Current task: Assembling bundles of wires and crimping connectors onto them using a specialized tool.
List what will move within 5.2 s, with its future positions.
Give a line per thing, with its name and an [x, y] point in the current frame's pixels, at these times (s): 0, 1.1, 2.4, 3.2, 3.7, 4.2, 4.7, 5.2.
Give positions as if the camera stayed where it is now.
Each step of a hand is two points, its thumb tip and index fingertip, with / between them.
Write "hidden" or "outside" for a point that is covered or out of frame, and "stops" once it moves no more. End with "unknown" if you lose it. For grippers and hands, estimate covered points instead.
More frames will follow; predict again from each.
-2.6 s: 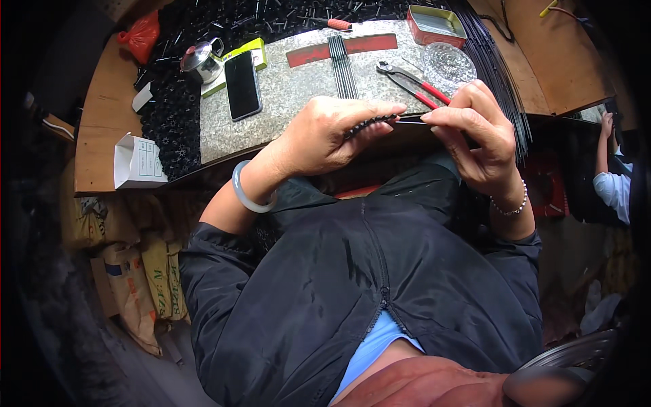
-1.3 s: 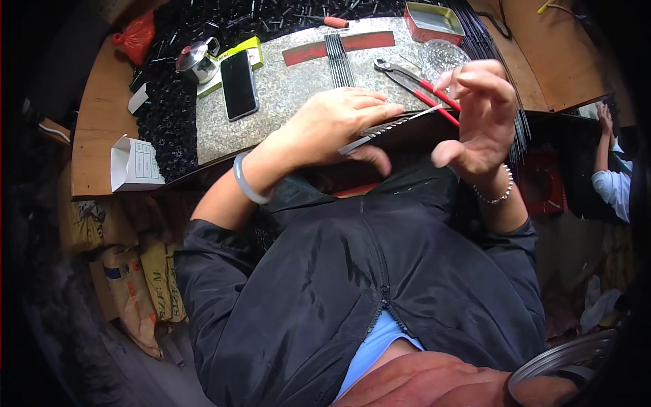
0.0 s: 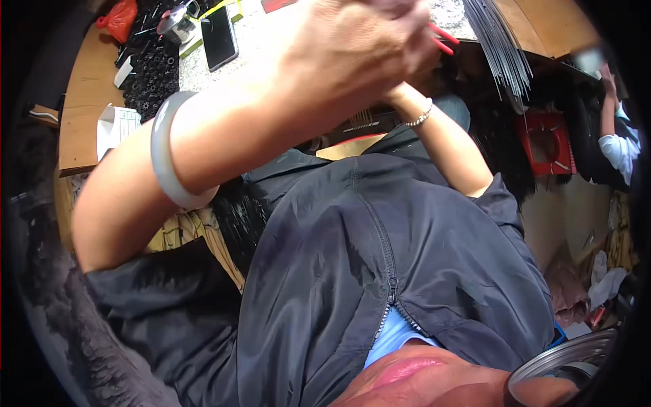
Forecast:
bundle of black umbrella ribs: hidden [376, 134] [376, 120] [388, 135] [387, 153] [379, 156] [383, 165] [375, 157]
black plastic runner tube: hidden hidden hidden hidden [294, 14] [302, 34] [310, 53] [333, 48]
black plastic stepped top cap: hidden hidden hidden hidden [280, 19] [289, 39] [298, 60] [307, 55]
left hand: [384, 33]/outside outside outside outside [296, 16]/[305, 20] [319, 52]/[337, 54] [305, 55]/[319, 54] [331, 45]/[346, 44]
right hand: [323, 58]/[320, 51] [372, 52]/[354, 74] [375, 47]/[355, 67] [369, 51]/[347, 70] [389, 66]/[379, 79] [363, 80]/[360, 90] [354, 80]/[349, 77] [363, 78]/[350, 88]

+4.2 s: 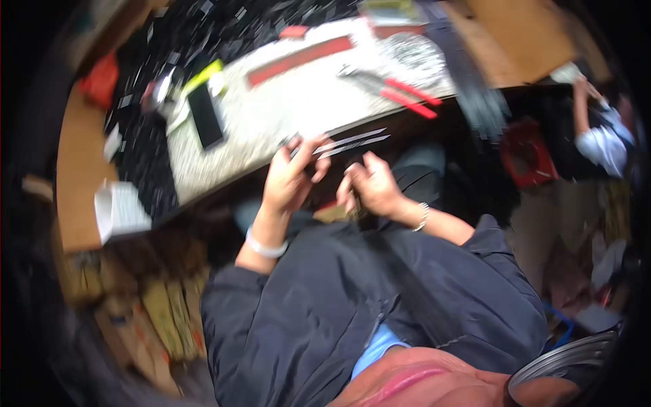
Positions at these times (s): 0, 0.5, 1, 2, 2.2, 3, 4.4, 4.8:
black plastic runner tube: [284, 122] [294, 140] [316, 134] [318, 133] [317, 133] [327, 137] stops
black plastic stepped top cap: [272, 130] [283, 149] [292, 144] [284, 142] [287, 141] [292, 154] [294, 151] [290, 156]
left hand: [304, 143]/[320, 138] [289, 144]/[302, 139] [315, 135]/[327, 126] [309, 131]/[317, 114] [311, 132]/[320, 122] [323, 144]/[332, 132] [327, 156]/[328, 140] [328, 157]/[328, 149]
right hand: [348, 164]/[345, 169] [340, 165]/[331, 154] [349, 165]/[336, 171] [346, 165]/[338, 172] [346, 165]/[339, 172] [345, 167]/[334, 173] [349, 162]/[331, 174] [348, 158]/[328, 180]

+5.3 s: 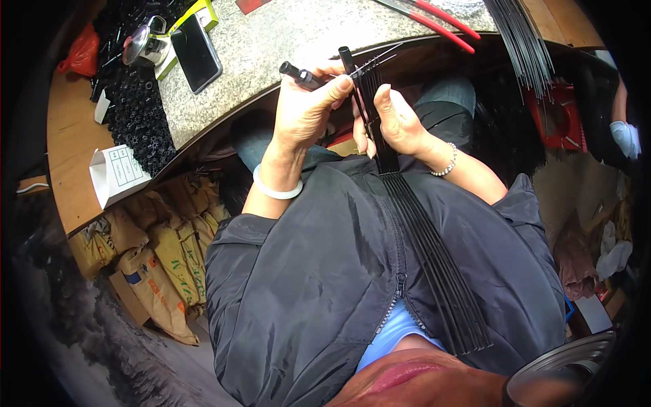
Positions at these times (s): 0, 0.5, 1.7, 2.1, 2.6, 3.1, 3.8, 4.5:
black plastic stepped top cap: [301, 76] [298, 78] [328, 33] [330, 29] [333, 31] [338, 36] [347, 42] [360, 43]
left hand: [346, 81]/[351, 68] [333, 80]/[341, 68] [342, 40]/[344, 31] [345, 38]/[348, 34] [342, 48]/[358, 43] [348, 55]/[355, 50] [348, 73]/[358, 44] [363, 90]/[368, 53]
right hand: [383, 86]/[346, 110] [375, 89]/[358, 137] [375, 83]/[362, 128] [375, 82]/[361, 127] [375, 81]/[362, 128] [380, 82]/[366, 130] [385, 80]/[367, 127] [389, 85]/[374, 130]

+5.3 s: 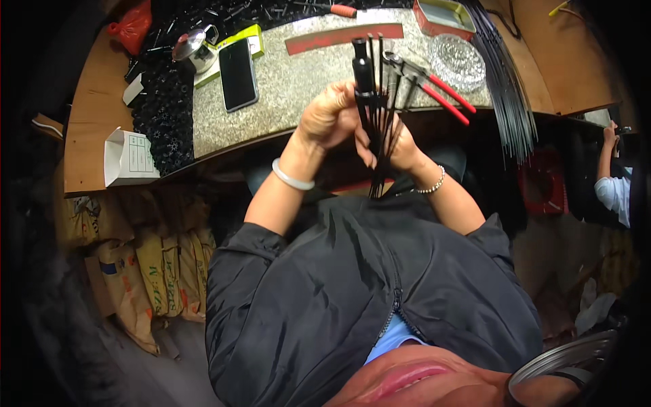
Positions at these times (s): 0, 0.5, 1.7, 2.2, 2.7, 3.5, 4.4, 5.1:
bundle of black umbrella ribs: [380, 127] [349, 119] [340, 126] [339, 128] stops
black plastic stepped top cap: [362, 69] [370, 70] [351, 75] [352, 79] [340, 76] [338, 81] [336, 83] [331, 83]
left hand: [343, 90]/[377, 88] [383, 115]/[367, 88] [354, 107]/[350, 89] [354, 109]/[354, 91] [349, 106]/[340, 86] [359, 111]/[350, 90] [348, 114]/[349, 90] [344, 117]/[338, 90]
right hand: [366, 127]/[371, 145] [367, 121]/[353, 129] [362, 118]/[358, 110] [362, 116]/[354, 113] [359, 125]/[356, 116] [361, 126]/[358, 121] [359, 131]/[358, 120] [352, 133]/[351, 122]

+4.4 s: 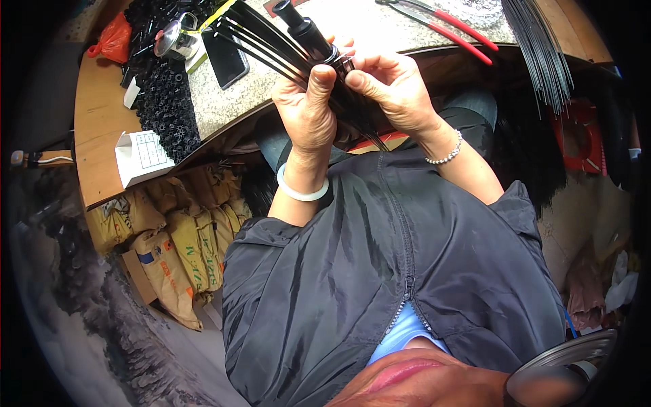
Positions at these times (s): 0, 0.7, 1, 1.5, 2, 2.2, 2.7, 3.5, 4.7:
bundle of black umbrella ribs: [320, 81] [317, 82] [317, 85] [315, 86] [317, 87] [318, 87] [317, 82] [283, 57] [282, 73]
black plastic stepped top cap: [306, 34] [301, 35] [304, 35] [307, 37] [308, 39] [308, 39] [302, 39] [249, 31] [272, 53]
left hand: [322, 66]/[325, 38] [319, 70]/[315, 40] [320, 67]/[324, 40] [314, 78]/[322, 41] [319, 80]/[333, 45] [315, 77]/[330, 42] [310, 75]/[320, 43] [268, 82]/[303, 13] [324, 52]/[329, 41]
right hand: [350, 82]/[346, 69] [341, 86]/[338, 73] [339, 81]/[337, 65] [345, 84]/[332, 72] [348, 67]/[332, 71] [347, 69]/[332, 67] [343, 70]/[334, 69] [324, 124]/[327, 105] [335, 71]/[343, 64]

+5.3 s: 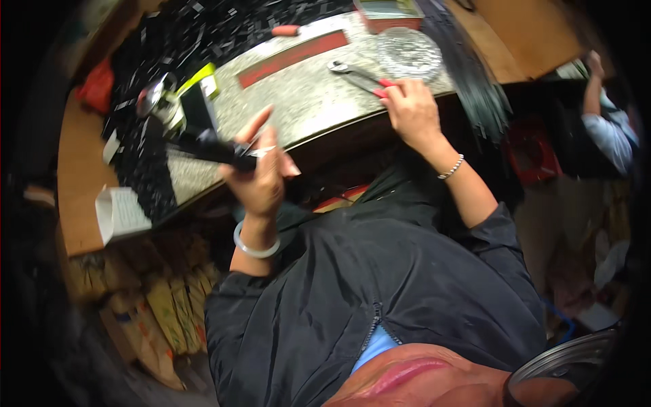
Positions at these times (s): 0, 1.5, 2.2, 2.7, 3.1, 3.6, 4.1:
bundle of black umbrella ribs: [224, 155] [251, 152] [254, 152] [255, 152] [251, 151] [243, 140] [239, 141]
black plastic stepped top cap: [219, 149] [256, 131] [256, 131] [260, 134] [249, 132] [239, 111] [245, 121]
red-handled pincers: [374, 81] [350, 173] [348, 167] [342, 161] [340, 160] [342, 144] [346, 160]
left hand: [271, 131]/[267, 108] [303, 139]/[304, 118] [304, 139]/[305, 120] [298, 143]/[301, 118] [303, 136]/[300, 113] [290, 131]/[297, 104] [287, 116]/[289, 101]
right hand: [386, 101]/[393, 91] [394, 196]/[373, 159] [386, 188]/[354, 151] [388, 186]/[363, 158] [383, 184]/[368, 161] [388, 165]/[394, 150] [388, 184]/[391, 185]

